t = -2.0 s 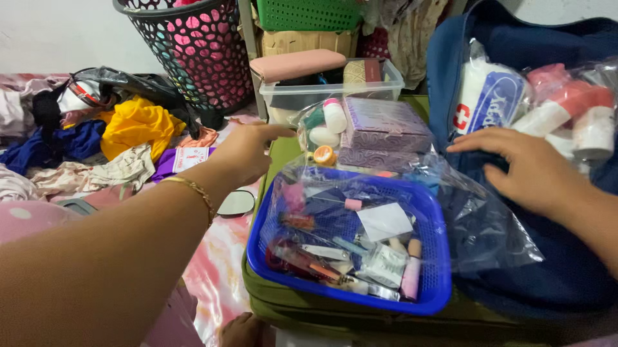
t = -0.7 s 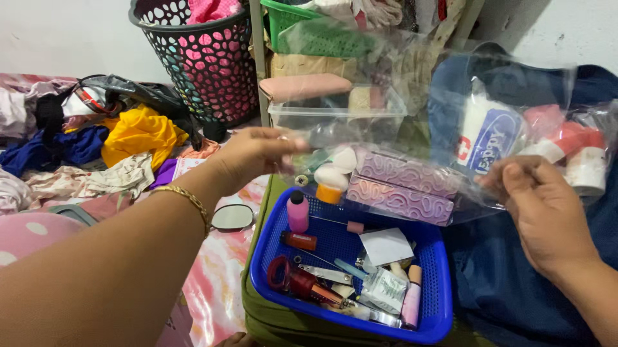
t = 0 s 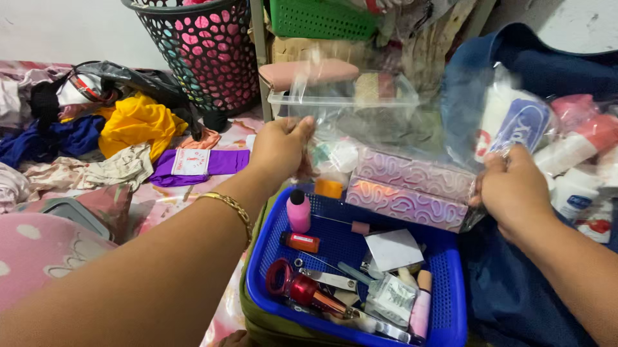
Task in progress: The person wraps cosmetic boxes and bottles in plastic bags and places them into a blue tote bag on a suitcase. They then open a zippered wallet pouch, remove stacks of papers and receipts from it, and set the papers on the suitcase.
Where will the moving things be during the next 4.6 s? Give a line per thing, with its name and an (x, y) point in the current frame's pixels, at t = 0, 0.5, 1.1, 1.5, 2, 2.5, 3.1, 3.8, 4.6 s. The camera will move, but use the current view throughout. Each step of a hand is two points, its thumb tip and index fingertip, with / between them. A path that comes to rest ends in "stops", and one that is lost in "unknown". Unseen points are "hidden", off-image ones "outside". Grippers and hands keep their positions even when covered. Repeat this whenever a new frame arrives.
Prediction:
clear plastic bag of pink cosmetic boxes and bottles: (398, 175) (394, 179) (381, 222) (381, 228) (378, 233) stops
left hand: (310, 121)/(312, 141) (292, 97)/(299, 117) (295, 141)/(294, 133) (291, 148)/(291, 136) (299, 162)/(285, 125) (281, 124)/(283, 127) (268, 120)/(267, 127) (279, 114)/(281, 118) (276, 114)/(282, 122)
right hand: (488, 155)/(485, 163) (499, 147)/(490, 161) (507, 173)/(520, 149) (325, 106)/(321, 155) (306, 125)/(319, 136) (315, 107)/(308, 123) (336, 155)/(335, 147) (361, 160)/(364, 154) (347, 124)/(336, 138)

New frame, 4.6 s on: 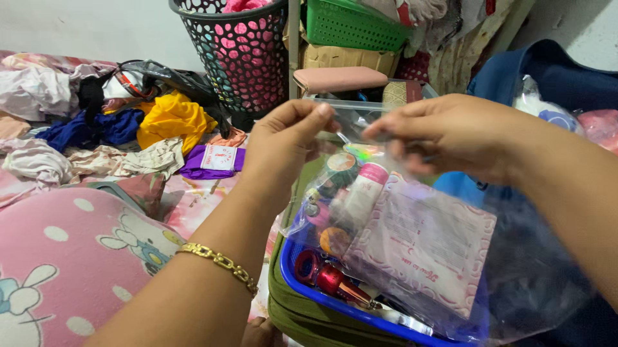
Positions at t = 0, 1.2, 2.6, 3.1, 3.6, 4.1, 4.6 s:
clear plastic bag of pink cosmetic boxes and bottles: (408, 231) (413, 232) (415, 224) (405, 222) (401, 237) stops
left hand: (324, 110)/(328, 117) (314, 121)/(311, 129) (310, 172)/(316, 186) (308, 172)/(303, 183) (333, 153)/(317, 161) (331, 151)/(321, 157) (325, 145)/(317, 147)
right hand: (388, 122)/(374, 136) (498, 188)/(496, 200) (525, 222)/(504, 223) (498, 207)/(483, 216) (491, 209)/(481, 215) (492, 201)/(494, 209) (489, 197)/(493, 208)

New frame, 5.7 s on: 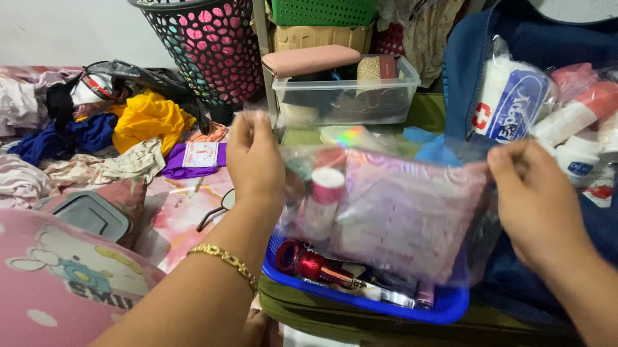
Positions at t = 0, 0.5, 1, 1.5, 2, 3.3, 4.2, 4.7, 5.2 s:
clear plastic bag of pink cosmetic boxes and bottles: (386, 210) (381, 233) (398, 200) (388, 205) (386, 204) (393, 206) (393, 211) (386, 212) (378, 211)
left hand: (261, 113)/(269, 127) (265, 135)/(275, 149) (272, 125)/(282, 136) (271, 156)/(273, 169) (276, 170)/(277, 181) (411, 172)/(422, 154) (442, 181)/(415, 157) (432, 178)/(411, 161) (408, 167)/(365, 134)
right hand: (495, 150)/(490, 156) (472, 175)/(461, 175) (522, 151)/(517, 156) (497, 185)/(488, 189) (494, 186)/(486, 185) (511, 167)/(493, 176) (512, 207)/(514, 202) (460, 227)/(462, 208) (402, 220)/(403, 151)

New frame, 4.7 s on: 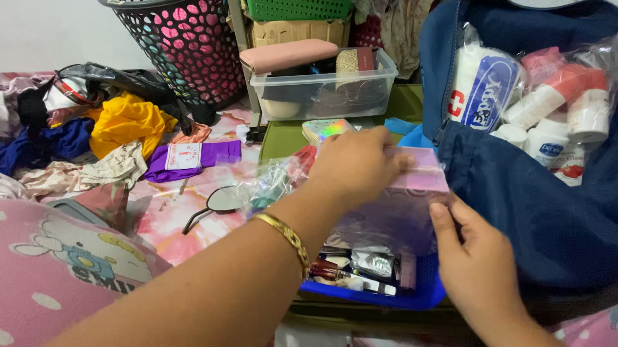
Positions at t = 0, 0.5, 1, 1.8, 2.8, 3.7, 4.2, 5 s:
left hand: (407, 161)/(388, 147) (384, 152)/(342, 122) (355, 167)/(304, 113) (349, 161)/(353, 144) (327, 154)/(326, 139) (274, 141)/(278, 146) (286, 163)/(280, 166) (300, 152)/(294, 174)
right hand: (434, 206)/(437, 189) (379, 203)/(377, 136) (360, 221)/(372, 131) (383, 203)/(404, 130) (373, 202)/(388, 108) (384, 214)/(392, 124) (389, 214)/(377, 148) (387, 216)/(376, 154)

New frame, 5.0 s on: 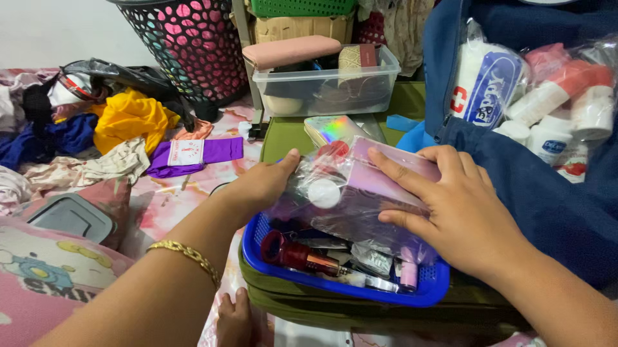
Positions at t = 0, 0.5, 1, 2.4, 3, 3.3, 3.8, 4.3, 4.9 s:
clear plastic bag of pink cosmetic boxes and bottles: (362, 196) (368, 196) (360, 197) (360, 191) (376, 153) (361, 132) (396, 137) (376, 161) (346, 173)
left hand: (297, 152)/(291, 174) (320, 155)/(307, 152) (298, 151)/(295, 176) (279, 166)/(257, 154) (307, 131)/(329, 129) (319, 129)/(300, 93) (367, 193)/(335, 115) (317, 122)/(327, 127) (289, 119)/(303, 131)
right hand: (383, 219)/(372, 155) (384, 217)/(378, 154) (381, 220)/(372, 159) (383, 220)/(366, 143) (424, 203)/(461, 85) (440, 150)/(440, 121) (460, 126)/(420, 141) (398, 147)/(419, 103) (348, 224)/(327, 142)

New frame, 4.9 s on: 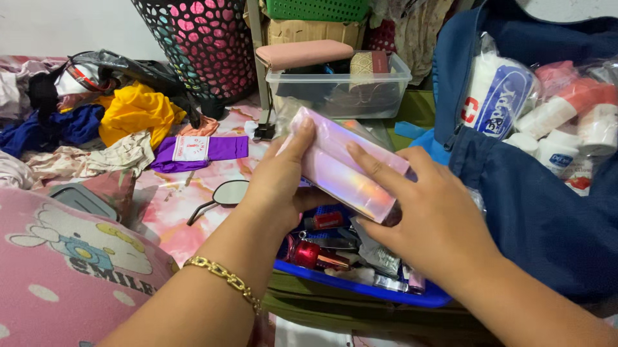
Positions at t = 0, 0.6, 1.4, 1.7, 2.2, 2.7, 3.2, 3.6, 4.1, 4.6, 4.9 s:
clear plastic bag of pink cosmetic boxes and bottles: (359, 175) (362, 176) (367, 182) (365, 179) (373, 188) (362, 156) (363, 174) (366, 177) (364, 175) (369, 172) (372, 173)
left hand: (306, 120)/(317, 132) (350, 146)/(291, 133) (289, 120)/(271, 120) (348, 147)/(280, 149) (320, 153)/(335, 156) (284, 131)/(310, 131) (303, 153)/(309, 178) (311, 149)/(299, 180) (399, 175)/(387, 150) (399, 172)/(368, 137) (347, 157)/(345, 145)
right hand: (360, 225)/(345, 144) (372, 227)/(366, 149) (382, 234)/(371, 161) (380, 227)/(371, 162) (448, 216)/(454, 183) (447, 190)/(462, 162) (412, 192)/(423, 145) (390, 200)/(392, 153) (402, 191)/(394, 151) (400, 188)/(394, 147) (398, 188)/(393, 146)

